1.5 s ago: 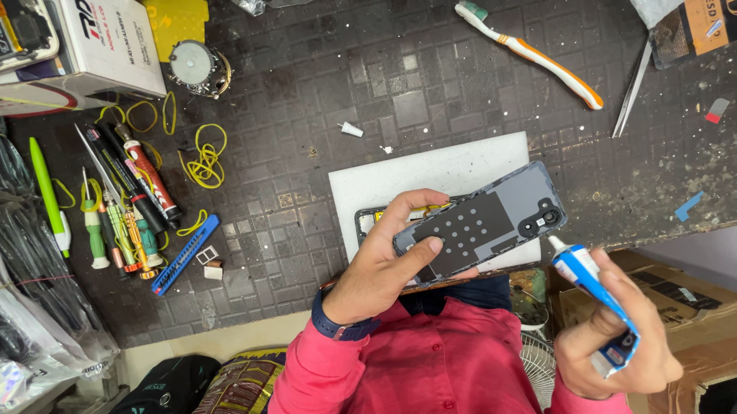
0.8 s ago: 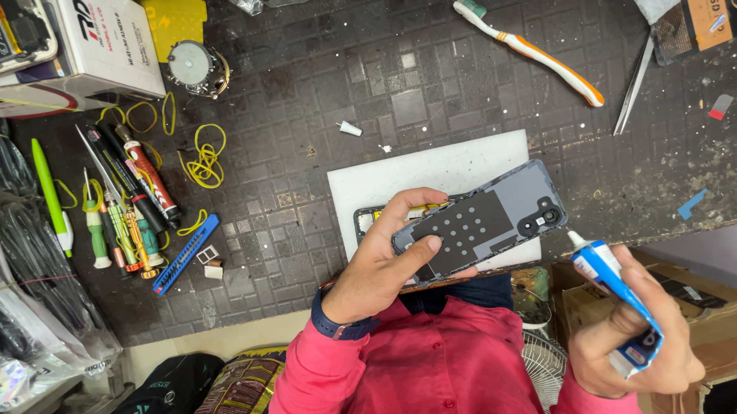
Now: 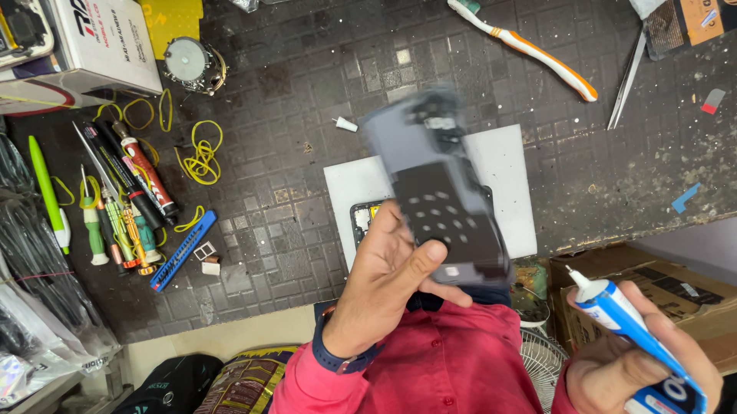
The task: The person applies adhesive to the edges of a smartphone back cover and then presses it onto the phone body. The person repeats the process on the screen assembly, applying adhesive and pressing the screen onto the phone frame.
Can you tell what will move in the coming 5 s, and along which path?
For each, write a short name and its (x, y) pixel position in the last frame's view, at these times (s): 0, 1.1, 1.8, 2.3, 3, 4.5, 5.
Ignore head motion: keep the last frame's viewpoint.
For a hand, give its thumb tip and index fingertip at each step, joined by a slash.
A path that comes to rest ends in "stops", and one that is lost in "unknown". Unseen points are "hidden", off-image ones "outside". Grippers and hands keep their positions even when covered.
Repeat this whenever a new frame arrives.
dark blue-gray smartphone back cover: (438, 190) (412, 197) stops
blue and white adhesive tube: (639, 339) (523, 285) (526, 289) (530, 295) (516, 306) (481, 322) (486, 326)
left hand: (433, 248)/(434, 215) (429, 237)/(462, 203) stops
right hand: (643, 356)/(651, 326) (536, 273)/(534, 253) (540, 275)/(538, 257) (544, 281)/(542, 262) (529, 291)/(523, 275) (497, 305)/(492, 290) (494, 312)/(491, 298)

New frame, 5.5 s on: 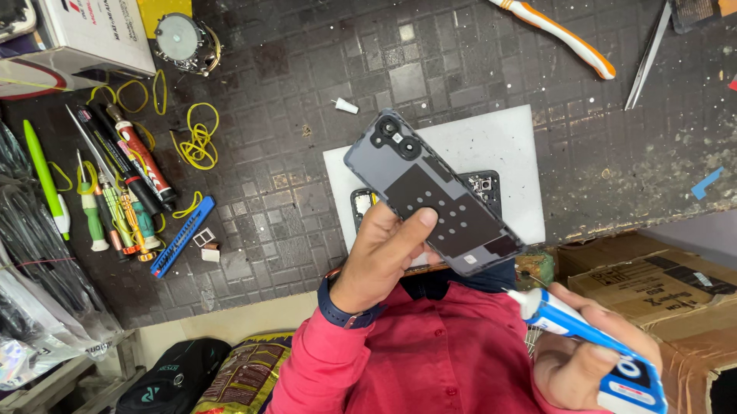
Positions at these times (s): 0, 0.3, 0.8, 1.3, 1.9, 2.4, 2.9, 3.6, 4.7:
dark blue-gray smartphone back cover: (432, 193) (445, 213) (456, 199) (484, 197) (487, 195) stops
blue and white adhesive tube: (590, 339) (610, 341) (586, 326) (619, 320) (654, 297) (634, 294) (610, 289) (567, 297) (558, 298)
left hand: (428, 214)/(445, 207) (435, 227)/(451, 203) (396, 192)/(449, 191) (448, 228)/(458, 191) (455, 232)/(469, 201) (456, 233)/(469, 196) (454, 235)/(463, 179) (453, 236)/(460, 178) (454, 235)/(454, 176)
right hand: (604, 347)/(599, 317) (635, 351)/(629, 316) (602, 333)/(607, 301) (636, 326)/(640, 299) (661, 302)/(686, 275) (648, 298)/(663, 273) (626, 295)/(633, 271) (593, 304)/(593, 281) (576, 297)/(581, 272)

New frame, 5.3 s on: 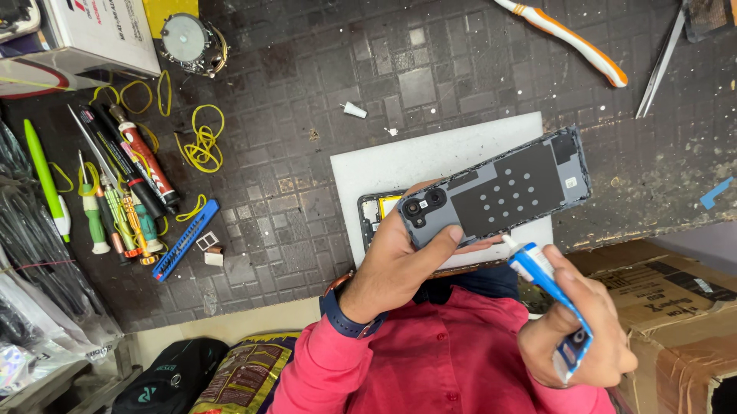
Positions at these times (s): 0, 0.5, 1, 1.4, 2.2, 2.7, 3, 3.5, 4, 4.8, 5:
dark blue-gray smartphone back cover: (495, 191) (494, 186) (496, 188) (497, 187) (499, 186) (496, 183) (488, 185) (515, 244) (506, 200) (416, 189) (415, 186)
blue and white adhesive tube: (554, 294) (530, 297) (510, 298) (512, 299) (516, 296) (491, 303) (524, 322) (626, 363) (633, 369) (564, 319) (551, 308)
left hand: (456, 227)/(469, 182) (454, 226)/(464, 182) (455, 227)/(462, 184) (455, 229)/(460, 189) (457, 228)/(457, 192) (454, 224)/(453, 192) (450, 222)/(454, 191) (443, 222)/(457, 203) (463, 260)/(458, 204) (456, 241)/(468, 210) (457, 238)/(469, 208)
right hand: (573, 289)/(572, 266) (550, 287)/(549, 263) (530, 289)/(528, 265) (531, 289)/(529, 264) (534, 286)/(533, 262) (509, 288)/(507, 268) (541, 319)/(545, 293) (627, 369)/(646, 350) (639, 375)/(642, 357) (576, 326)/(583, 296) (559, 310)/(565, 280)

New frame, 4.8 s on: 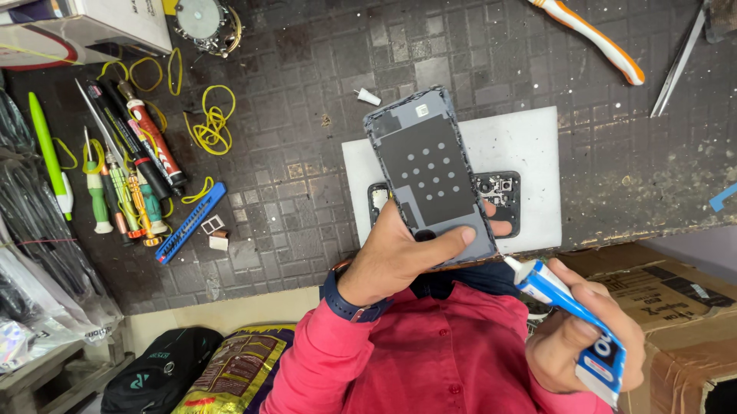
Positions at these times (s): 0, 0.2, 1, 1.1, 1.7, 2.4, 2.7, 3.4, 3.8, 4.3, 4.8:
blue and white adhesive tube: (572, 314) (560, 302) (545, 288) (543, 293) (547, 295) (526, 305) (528, 306) (499, 314) (498, 319) (490, 323) (511, 316)
left hand: (468, 232)/(482, 202) (469, 230)/(483, 200) (464, 228)/(478, 179) (462, 228)/(476, 178) (460, 230)/(477, 180) (472, 252)/(476, 171) (469, 264)/(472, 170) (463, 290)/(463, 158) (461, 288)/(466, 168) (474, 286)/(475, 176) (475, 285)/(475, 175)
right hand: (585, 320)/(591, 292) (569, 304)/(575, 275) (563, 288)/(563, 265) (561, 291)/(564, 266) (565, 293)/(566, 269) (548, 295)/(547, 276) (544, 297)/(545, 278) (513, 301)/(515, 285) (513, 308)/(515, 292) (502, 306)/(501, 287) (525, 306)/(525, 291)

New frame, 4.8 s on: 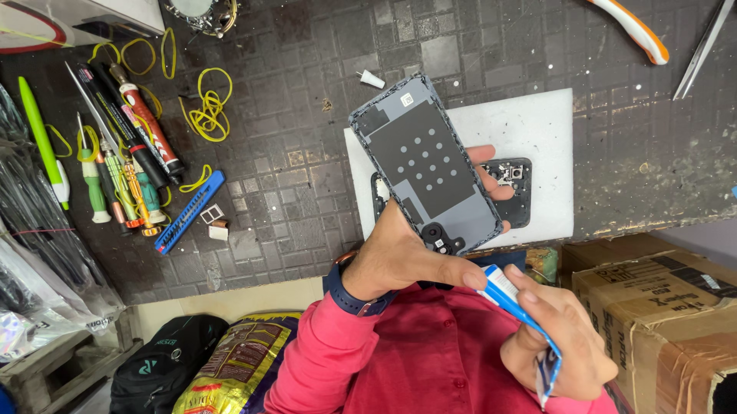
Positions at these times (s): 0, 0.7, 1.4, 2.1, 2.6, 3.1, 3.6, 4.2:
dark blue-gray smartphone back cover: (426, 164) (433, 192) (396, 253) (438, 296) (479, 273) (502, 286) (460, 212) (460, 197)
blue and white adhesive tube: (522, 316) (715, 246) outside stops
left hand: (484, 283)/(485, 165) (447, 275)/(489, 211) (482, 333)/(463, 219) (547, 399)/(527, 247) (441, 251)/(415, 395) (433, 238)/(446, 243) (433, 257)/(428, 173) (436, 246)/(424, 158)
right hand: (536, 304)/(536, 288) outside/(708, 223) (623, 216)/(732, 216) (531, 364)/(608, 250) (592, 320)/(615, 217) (613, 336)/(636, 208) (506, 249)/(545, 166) (504, 237)/(532, 154)

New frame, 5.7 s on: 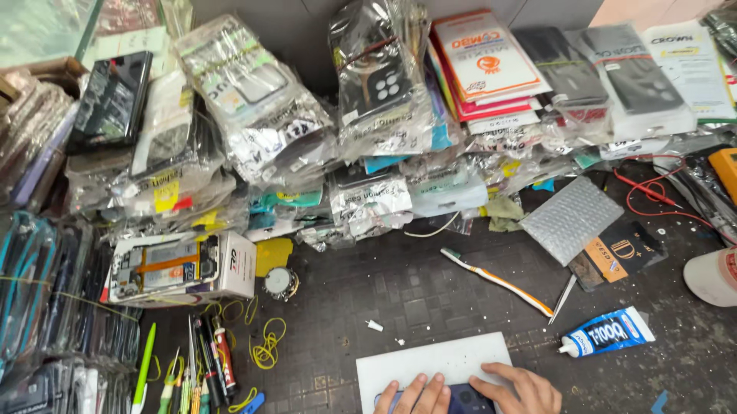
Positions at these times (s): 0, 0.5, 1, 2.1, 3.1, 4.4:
dark blue-gray smartphone back cover: (438, 402) hidden hidden (443, 370) (455, 370) (455, 378)
right hand: (488, 394)/(475, 377) (478, 367)/(467, 360) (464, 348)/(459, 339) (473, 393)/(474, 339) (464, 386)/(469, 338) (474, 395)/(483, 351)

